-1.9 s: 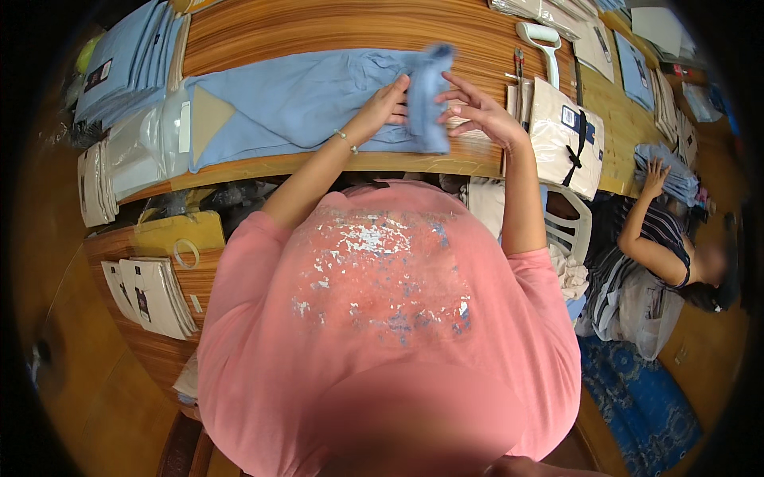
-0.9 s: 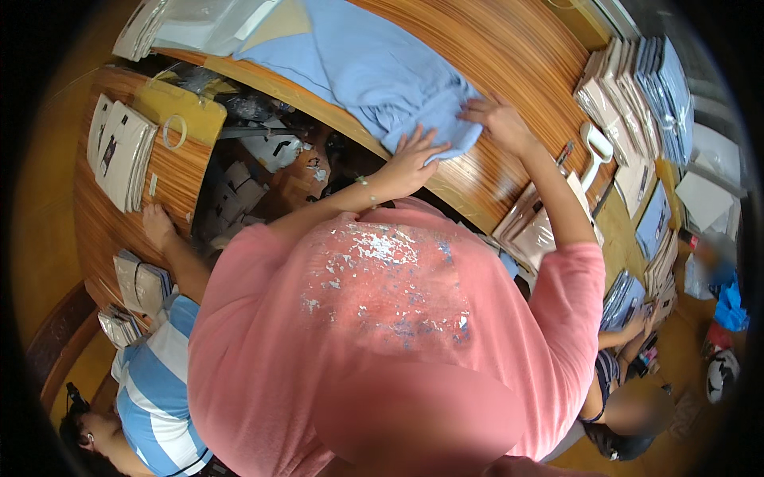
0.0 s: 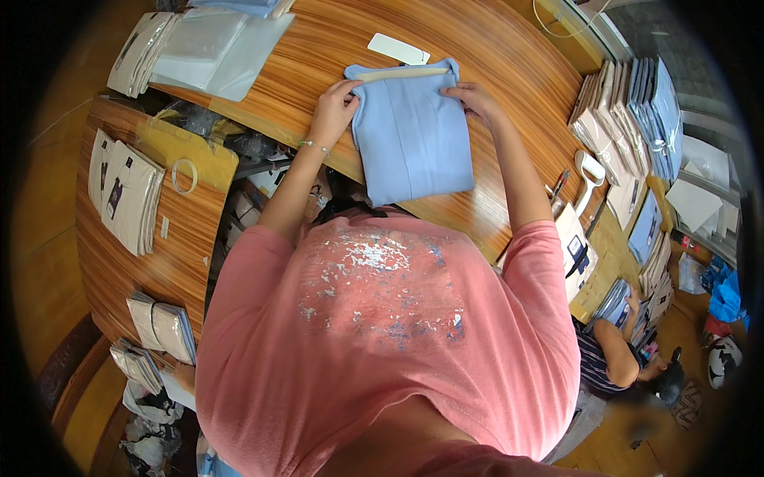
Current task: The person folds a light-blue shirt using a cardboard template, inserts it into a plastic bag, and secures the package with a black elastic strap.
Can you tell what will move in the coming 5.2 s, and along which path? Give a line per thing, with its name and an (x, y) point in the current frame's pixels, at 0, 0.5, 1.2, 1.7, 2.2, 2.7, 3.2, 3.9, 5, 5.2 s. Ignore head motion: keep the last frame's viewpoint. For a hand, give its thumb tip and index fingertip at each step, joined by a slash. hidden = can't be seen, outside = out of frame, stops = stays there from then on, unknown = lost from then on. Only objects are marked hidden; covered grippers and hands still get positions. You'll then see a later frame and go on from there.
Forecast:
light-blue shirt: (412, 134) (413, 132) (410, 128) (410, 127) (412, 125) (414, 122) (417, 119) (417, 117) (414, 109) (437, 88)
navy and white hang tag: (398, 49) (398, 49) (398, 49) (398, 49) (398, 49) (398, 49) (398, 49) (398, 49) (398, 49) (412, 77)
left hand: (351, 95)/(359, 83) (349, 94)/(357, 85) (352, 80)/(353, 75) (353, 73)/(355, 69) (350, 71)/(357, 70) (353, 69)/(355, 73) (372, 114)/(362, 113) (367, 115)/(360, 118) (359, 59)/(350, 55) (375, 39)/(375, 26)
right hand: (443, 93)/(447, 95) (453, 84)/(448, 82) (454, 77)/(449, 78) (460, 74)/(452, 68) (457, 76)/(452, 66) (454, 69)/(452, 59) (465, 90)/(463, 83) (463, 82)/(462, 82) (443, 53)/(447, 49) (505, 61)/(509, 56)

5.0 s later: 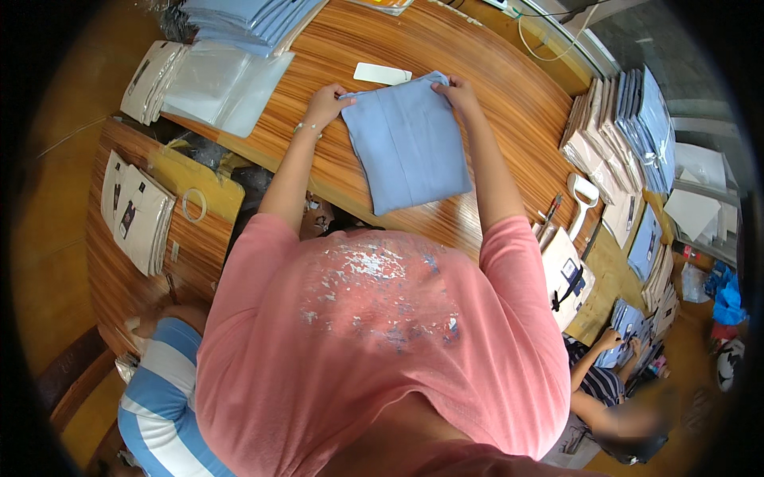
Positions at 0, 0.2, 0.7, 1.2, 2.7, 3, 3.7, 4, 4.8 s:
light-blue shirt: (407, 144) (423, 127) (417, 178) (416, 178) (417, 184) stops
navy and white hang tag: (382, 74) (400, 107) (432, 177) (426, 191) (438, 215) stops
small thread snips: (553, 209) (553, 209) (553, 209) (553, 209) hidden (534, 173) (455, 145) (472, 148) (455, 160)
left hand: (354, 97)/(346, 93) (364, 81)/(363, 69) (344, 220)/(353, 213) (356, 204)/(353, 201) (427, 203)/(432, 192) (451, 138)/(448, 126) (452, 127)/(447, 124) (446, 137)/(442, 133) (441, 141)/(436, 138)
right hand: (432, 87)/(436, 82) (487, 93)/(491, 87) (445, 257)/(443, 245) (434, 248)/(439, 247) (547, 190)/(551, 190) (528, 176)/(537, 170) (448, 147)/(458, 144) (462, 150)/(473, 147) (447, 164)/(456, 161)

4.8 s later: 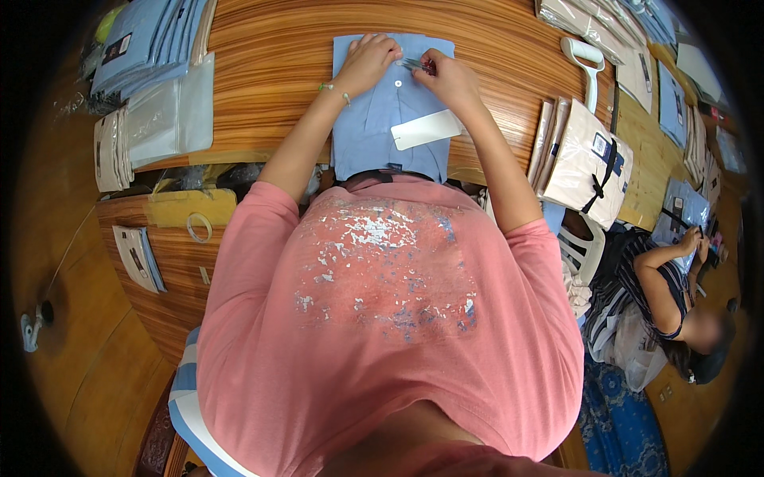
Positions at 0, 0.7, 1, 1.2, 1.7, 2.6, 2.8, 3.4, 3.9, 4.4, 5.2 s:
navy and white hang tag: (426, 129) (426, 129) (426, 129) (426, 129) (426, 129) (426, 129) (426, 129) (426, 129) (424, 129) (412, 106) (408, 101)
small thread snips: (418, 64) (411, 64) (433, 62) (439, 64) (418, 81) (475, 76) (492, 78) (503, 71) (534, 69) stops
left hand: (399, 53)/(394, 52) (398, 52)/(394, 52) (403, 69)/(399, 68) (404, 82)/(397, 80) (404, 72)/(396, 72) (407, 55)/(402, 51) (399, 44)/(396, 45) (401, 72)/(398, 68) (304, 204)/(304, 198) (405, 129)/(402, 118) (198, 109)/(188, 110)
right hand: (416, 73)/(426, 66) (409, 71)/(417, 64) (429, 68)/(439, 63) (435, 70)/(447, 67) (416, 90)/(425, 82) (466, 79)/(473, 79) (482, 80)/(487, 82) (491, 69)/(497, 70) (448, 111)/(449, 87) (435, 102)/(431, 98) (409, 69)/(410, 63)

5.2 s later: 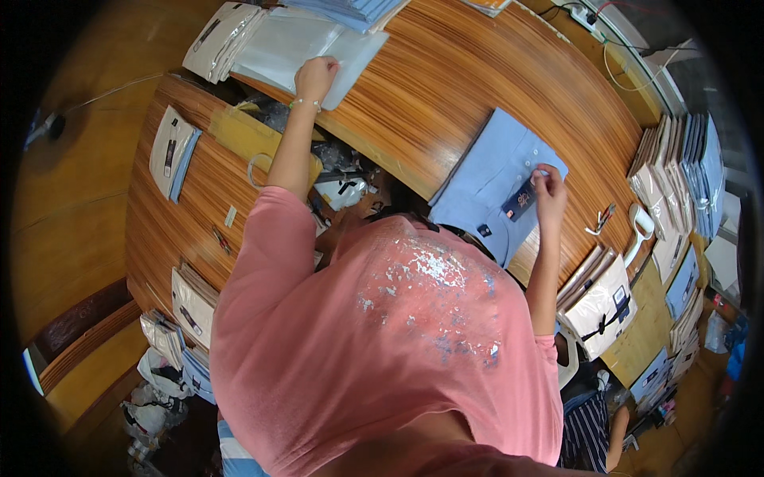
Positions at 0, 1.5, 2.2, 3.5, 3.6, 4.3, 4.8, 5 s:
clear plastic bag: (304, 52) (298, 47) (282, 29) (605, 125) (609, 127) (600, 148) (576, 133) (568, 135)
left hand: (344, 68)/(332, 60) (309, 67)/(304, 62) (327, 61)/(315, 47) (538, 139)/(542, 135) (544, 135)/(545, 134) (536, 132)/(532, 129) (496, 90)/(495, 89) (488, 77)/(488, 74)
right hand: (533, 171)/(534, 166) (319, 59)/(317, 52) (301, 21)/(305, 21) (660, 158)/(663, 148) (662, 164)/(665, 153) (666, 179)/(667, 173) (639, 183)/(646, 168) (639, 180)/(638, 179)

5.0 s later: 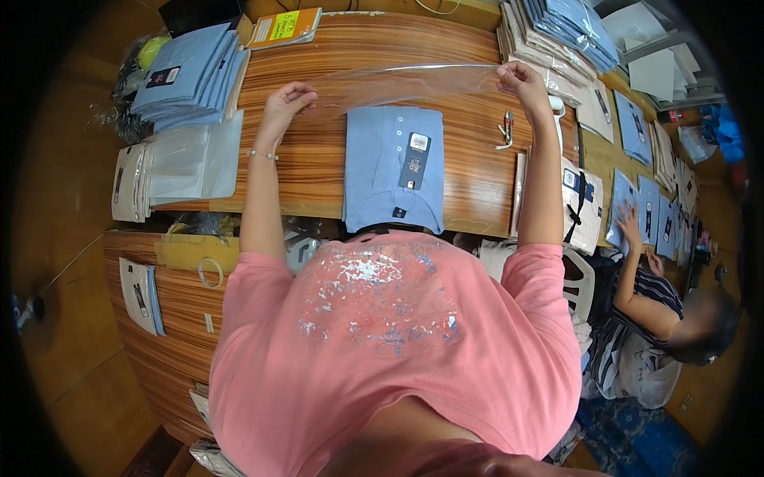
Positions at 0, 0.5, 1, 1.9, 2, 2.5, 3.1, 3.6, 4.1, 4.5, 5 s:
clear plastic bag: (406, 86) (394, 55) (398, 81) (393, 69) (393, 73) (389, 74) (393, 74) (394, 76) (398, 95) (396, 112) (397, 154)
left hand: (314, 94)/(314, 91) (409, 116)/(412, 116) (363, 107)/(357, 108) (355, 104)/(352, 102) (355, 106)/(354, 104) (353, 116)/(354, 110) (359, 123)/(360, 109) (361, 122)/(362, 111) (358, 138)/(357, 127) (356, 156)/(358, 143) (353, 195)/(354, 180)
right hand: (498, 69)/(497, 69) (439, 101)/(449, 84) (439, 97)/(437, 93) (434, 109)/(435, 103) (433, 110)/(436, 103) (434, 115)/(439, 115) (432, 110)/(433, 111) (436, 112)/(438, 111) (442, 136)/(448, 140) (442, 168)/(449, 178) (439, 215)/(445, 225)

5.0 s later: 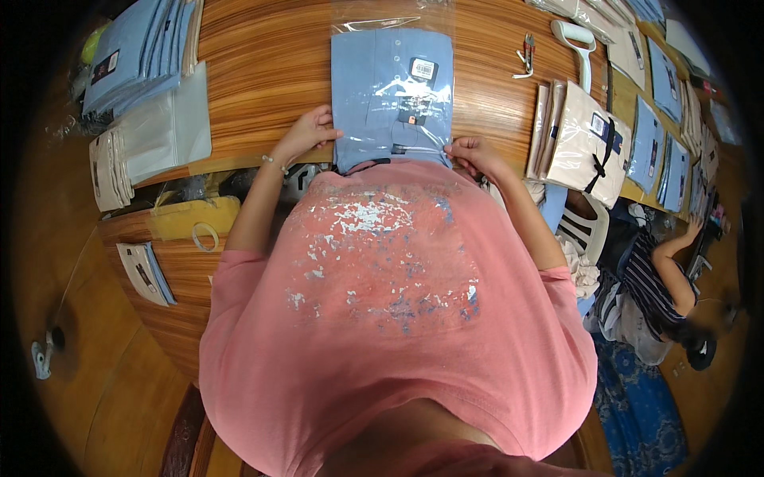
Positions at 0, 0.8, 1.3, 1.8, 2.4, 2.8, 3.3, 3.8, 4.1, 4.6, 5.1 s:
light-blue shirt: (393, 100) (387, 97) (386, 40) (368, 23) (398, 24) (393, 18) (388, 26) (381, 37) stops
navy and white hang tag: (418, 92) (413, 86) (406, 27) hidden hidden hidden hidden hidden hidden hidden hidden
clear plastic bag: (393, 81) (387, 92) (386, 46) (368, 24) (399, 32) (393, 27) (390, 34) (391, 42) (386, 46) stops
left hand: (343, 132)/(344, 113) (339, 145)/(336, 145) (346, 84)/(325, 42) (345, 49)/(347, 44) (390, 108)/(395, 96) (391, 104)/(398, 84) (387, 127)/(396, 105) (414, 70)/(432, 50) (409, 81)/(426, 58) stops
right hand: (445, 150)/(453, 160) (441, 150)/(444, 138) (440, 88)/(436, 78) (414, 85)/(418, 75) (416, 87)/(409, 76) (407, 62)/(395, 44) (397, 69)/(391, 51) (367, 108)/(365, 102) (363, 124)/(356, 118) (370, 151)/(364, 145) (412, 122)/(408, 116)

